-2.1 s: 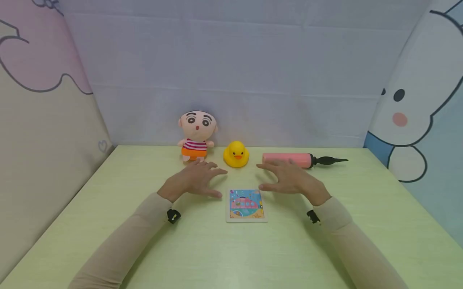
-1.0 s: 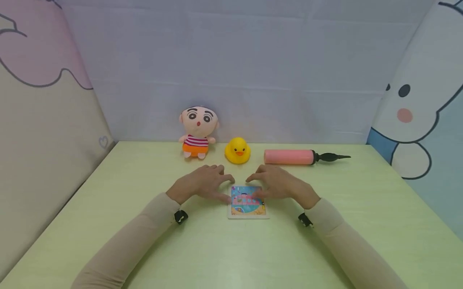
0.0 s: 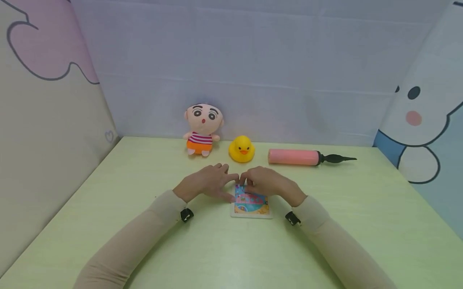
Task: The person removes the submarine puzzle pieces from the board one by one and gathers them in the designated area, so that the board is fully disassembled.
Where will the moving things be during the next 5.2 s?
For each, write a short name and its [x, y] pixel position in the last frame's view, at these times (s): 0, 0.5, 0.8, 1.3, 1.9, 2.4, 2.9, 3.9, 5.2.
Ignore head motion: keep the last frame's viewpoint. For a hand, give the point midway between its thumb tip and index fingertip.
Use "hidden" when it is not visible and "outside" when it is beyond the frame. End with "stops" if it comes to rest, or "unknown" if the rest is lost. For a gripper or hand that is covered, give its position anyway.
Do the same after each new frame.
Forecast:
blue corner puzzle piece with purple mark: [239, 189] [239, 189] [239, 189] [240, 189] [240, 188] [240, 187] [241, 185] [263, 182] [277, 184]
right hand: [241, 189] [240, 191] [240, 192] [241, 193] [241, 191] [241, 189] [242, 186] [264, 178] [279, 182]

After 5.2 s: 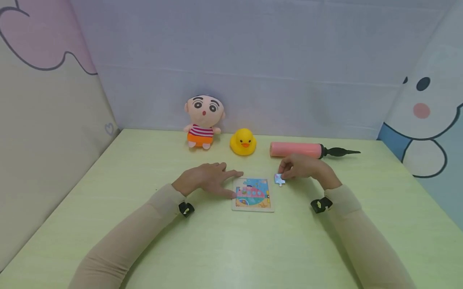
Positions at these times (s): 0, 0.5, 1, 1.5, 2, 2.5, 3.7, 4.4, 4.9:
right hand: [281, 177] [282, 177] [277, 177] [264, 180] [257, 182] [256, 184] [255, 186] stops

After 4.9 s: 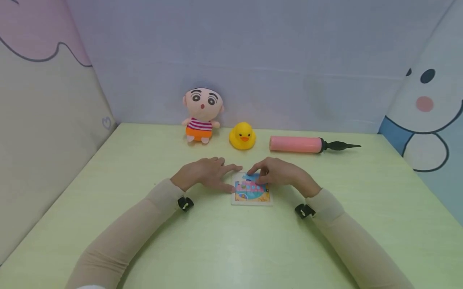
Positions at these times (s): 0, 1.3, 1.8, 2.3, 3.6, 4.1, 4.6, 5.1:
blue edge puzzle piece: [251, 177] [251, 177] [251, 176] [250, 176] [277, 169] [287, 170] [294, 174] [298, 174]
right hand: [251, 180] [250, 180] [251, 178] [249, 175] [276, 166] [286, 166] [294, 171] [298, 171]

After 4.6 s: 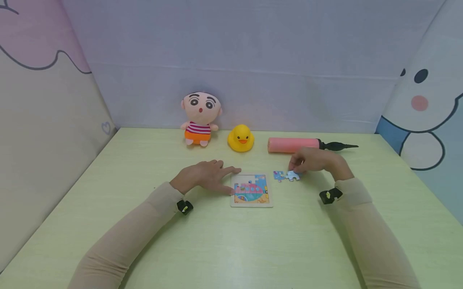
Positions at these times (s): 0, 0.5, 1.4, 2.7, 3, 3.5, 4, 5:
right hand: [292, 172] [296, 172] [294, 171] [271, 178] [266, 180] [263, 181] stops

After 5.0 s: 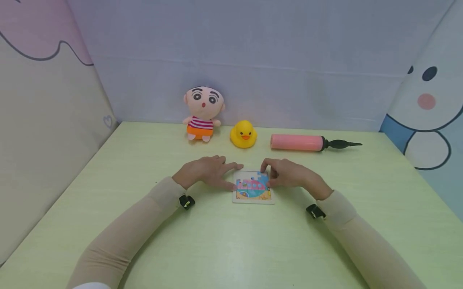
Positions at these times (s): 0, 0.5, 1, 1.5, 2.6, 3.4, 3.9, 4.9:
blue corner puzzle piece with pink mark: [263, 177] [263, 175] [262, 175] [271, 170] [305, 167] [316, 172] stops
right hand: [263, 180] [264, 178] [263, 175] [270, 168] [307, 161] [318, 166] [316, 169] [316, 165]

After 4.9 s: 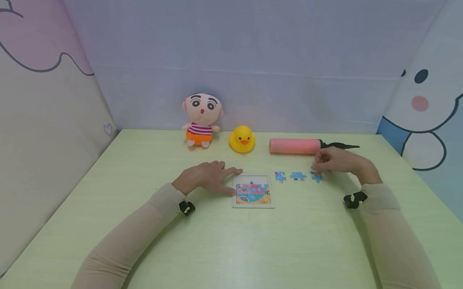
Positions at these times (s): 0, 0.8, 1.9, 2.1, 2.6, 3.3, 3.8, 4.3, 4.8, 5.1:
right hand: [314, 167] [306, 163] [280, 169] [275, 173] [266, 177] [252, 185] [246, 192] stops

